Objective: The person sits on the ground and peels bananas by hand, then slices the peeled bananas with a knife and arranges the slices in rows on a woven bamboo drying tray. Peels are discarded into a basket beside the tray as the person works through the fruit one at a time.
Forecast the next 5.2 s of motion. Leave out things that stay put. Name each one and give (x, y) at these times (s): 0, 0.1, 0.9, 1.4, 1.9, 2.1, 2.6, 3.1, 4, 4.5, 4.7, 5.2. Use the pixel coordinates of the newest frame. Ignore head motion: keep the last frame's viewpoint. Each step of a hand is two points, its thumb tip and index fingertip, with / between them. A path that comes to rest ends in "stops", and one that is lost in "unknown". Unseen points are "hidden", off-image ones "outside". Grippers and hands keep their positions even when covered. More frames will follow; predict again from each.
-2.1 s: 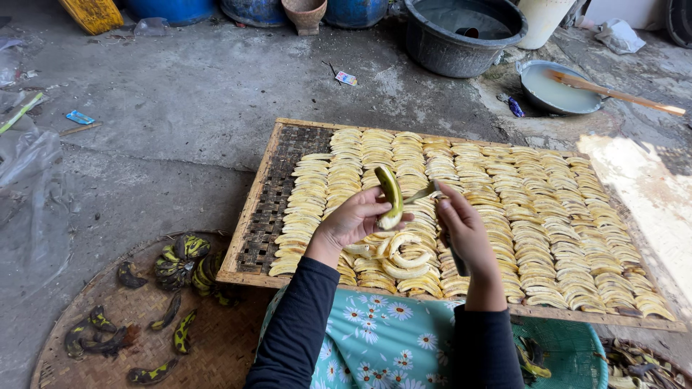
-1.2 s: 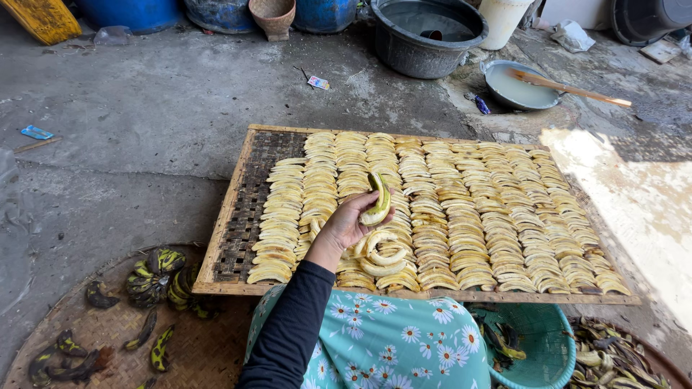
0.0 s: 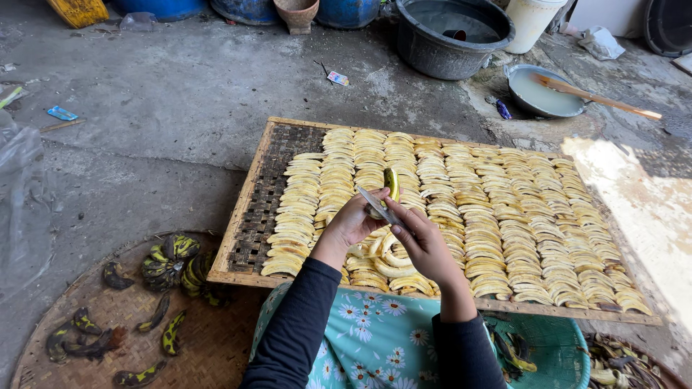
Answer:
kitchen knife: (389, 216) (394, 218) (487, 218) (631, 329) (464, 219) (454, 216) (448, 217) (445, 219) (489, 220) (653, 335) (524, 235) (467, 225)
banana: (390, 189) (393, 191) (405, 222) (415, 208) (443, 210) (433, 209) (420, 214) (416, 215) (414, 226) (415, 222) (435, 226) (424, 212)
banana peel strip: hidden hidden hidden hidden hidden hidden hidden hidden (455, 213) (581, 325) (642, 379) (642, 379)
left hand: (382, 190)/(396, 194) (386, 189)/(394, 197) (400, 213)/(415, 214) (417, 208)/(422, 199) (434, 210)/(439, 199) (420, 208)/(424, 205) (409, 203)/(415, 200) (413, 214)/(413, 209) (425, 238)/(426, 210) (413, 198)/(421, 194) (433, 207)/(438, 199) (418, 200)/(422, 190)
right hand: (392, 229)/(387, 200) (395, 229)/(391, 201) (495, 202)/(495, 182) outside (446, 213)/(448, 206) (438, 213)/(438, 208) (437, 208)/(429, 216) (428, 216)/(426, 205) (481, 206)/(475, 214) outside (512, 226)/(523, 206) (447, 227)/(450, 223)

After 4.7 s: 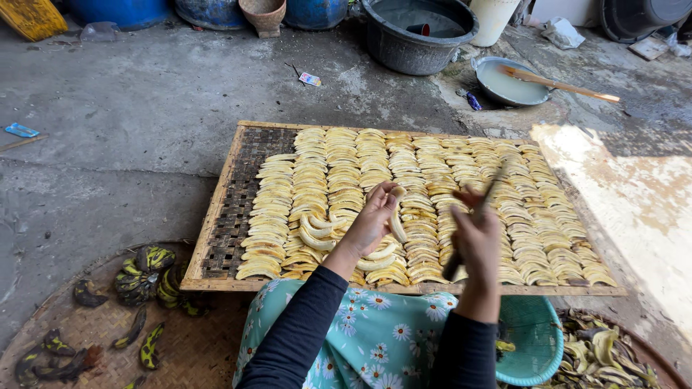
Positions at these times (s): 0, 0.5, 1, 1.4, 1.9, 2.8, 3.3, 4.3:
kitchen knife: (477, 216) (425, 211) (420, 222) (414, 231) (343, 226) (342, 223) (345, 225) (332, 202)
banana: (396, 214) (384, 201) (350, 201) (343, 197) (315, 187) (324, 195) (332, 198) (314, 198)
left hand: (392, 196)/(397, 188) (376, 190)/(380, 181) (337, 170)/(350, 167) (324, 171)/(338, 166) (297, 167)/(309, 156) (303, 171)/(314, 167) (311, 173)/(324, 171) (317, 183)/(327, 191)
right hand: (464, 208)/(475, 189) (406, 214)/(409, 210) unknown

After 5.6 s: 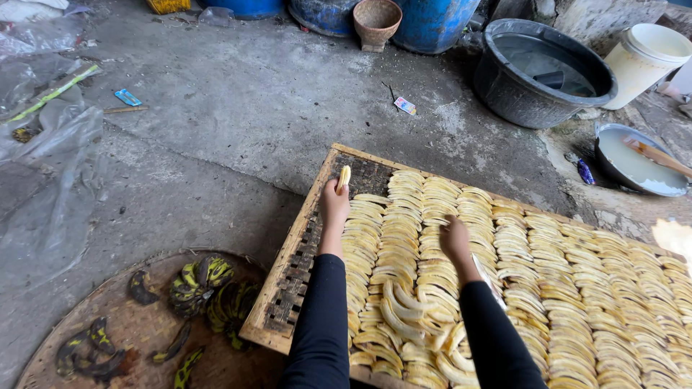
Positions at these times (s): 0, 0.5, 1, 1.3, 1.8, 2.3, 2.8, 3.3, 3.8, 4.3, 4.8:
banana: (344, 178) (353, 175) (350, 182) (317, 177) (324, 173) (343, 177) (366, 175) stops
sliced peeled banana: hidden hidden hidden hidden hidden hidden (399, 277) (399, 277) (396, 277) (389, 199) (319, 174)
left hand: (347, 179)/(342, 175) (355, 177)/(351, 171) (355, 183)/(349, 177) (324, 171)/(322, 171) (321, 166)/(320, 169) (337, 171)/(339, 171) (322, 170)/(304, 173) (324, 169)/(308, 169) (334, 169)/(325, 167) (377, 186)/(380, 193) (327, 165)/(325, 170)
right hand: (439, 218)/(444, 204) (383, 193)/(378, 189) (360, 172)/(350, 173) (362, 173)/(360, 167) (367, 175)/(362, 170) (361, 168)/(354, 165) (370, 168)/(368, 164) (381, 211)/(380, 207) (406, 297)/(405, 273) (393, 206)/(391, 190) (359, 158)/(353, 155)

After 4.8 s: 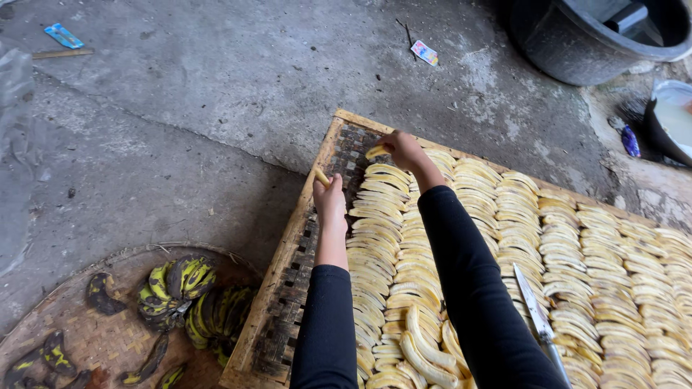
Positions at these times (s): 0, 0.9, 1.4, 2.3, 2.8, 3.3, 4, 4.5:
sliced peeled banana: (322, 177) (351, 168) (385, 148) stops
sliced peeled banana: (428, 344) (428, 344) (428, 344) (418, 322) (430, 290) (373, 194) (339, 189) (344, 185)
left hand: (333, 159)/(331, 163) (354, 169)/(333, 155) (327, 152)/(307, 142) (349, 155)/(336, 145) (367, 165)/(362, 176) (382, 173)/(390, 175) (347, 172)/(345, 169) (351, 173)/(342, 161)
right hand: (378, 143)/(369, 137) (354, 163)/(345, 158) (395, 141)/(391, 132) (418, 367)/(419, 322) (444, 309)/(439, 281) (382, 192)/(383, 179) (395, 126)/(387, 119) (395, 130)/(389, 123)

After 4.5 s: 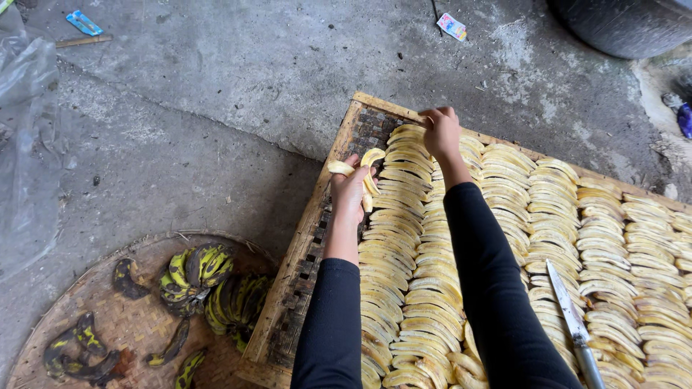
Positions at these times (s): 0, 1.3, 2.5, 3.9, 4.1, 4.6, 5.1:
sliced peeled banana: (361, 175) (359, 159) (295, 156) (353, 154) (375, 125) (371, 124) (368, 125)
left hand: (369, 162)/(359, 150) (361, 156)/(352, 156) (284, 140)/(281, 142) (353, 153)/(338, 140) (334, 150)/(327, 138) (315, 145)/(306, 131) (332, 144)/(325, 132)
right hand: (418, 114)/(411, 106) (359, 156)/(352, 142) (347, 105)/(356, 82) (361, 131)/(355, 139) (375, 96)/(375, 107) (356, 116)/(379, 99) (383, 118)/(387, 107)

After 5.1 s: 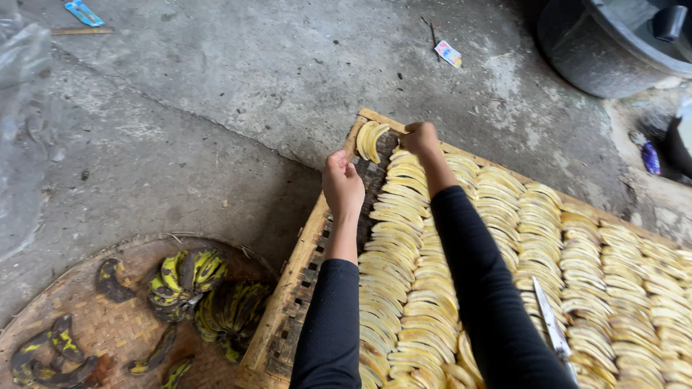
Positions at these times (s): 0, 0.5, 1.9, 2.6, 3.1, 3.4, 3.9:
sliced peeled banana: hidden (495, 350) (456, 242) (331, 195) (328, 176) (331, 171) (347, 172)
left hand: (350, 157)/(343, 144) (437, 222)/(424, 182) (457, 224)/(464, 225) (318, 175)/(303, 171) (316, 158)/(301, 155) (321, 156)/(306, 152) (337, 159)/(328, 155)
right hand: (395, 135)/(398, 125) (501, 348)/(500, 317) (459, 240)/(458, 233) (398, 142)/(399, 137) (379, 129)/(389, 109) (375, 133)/(393, 108) (360, 177)/(359, 167)

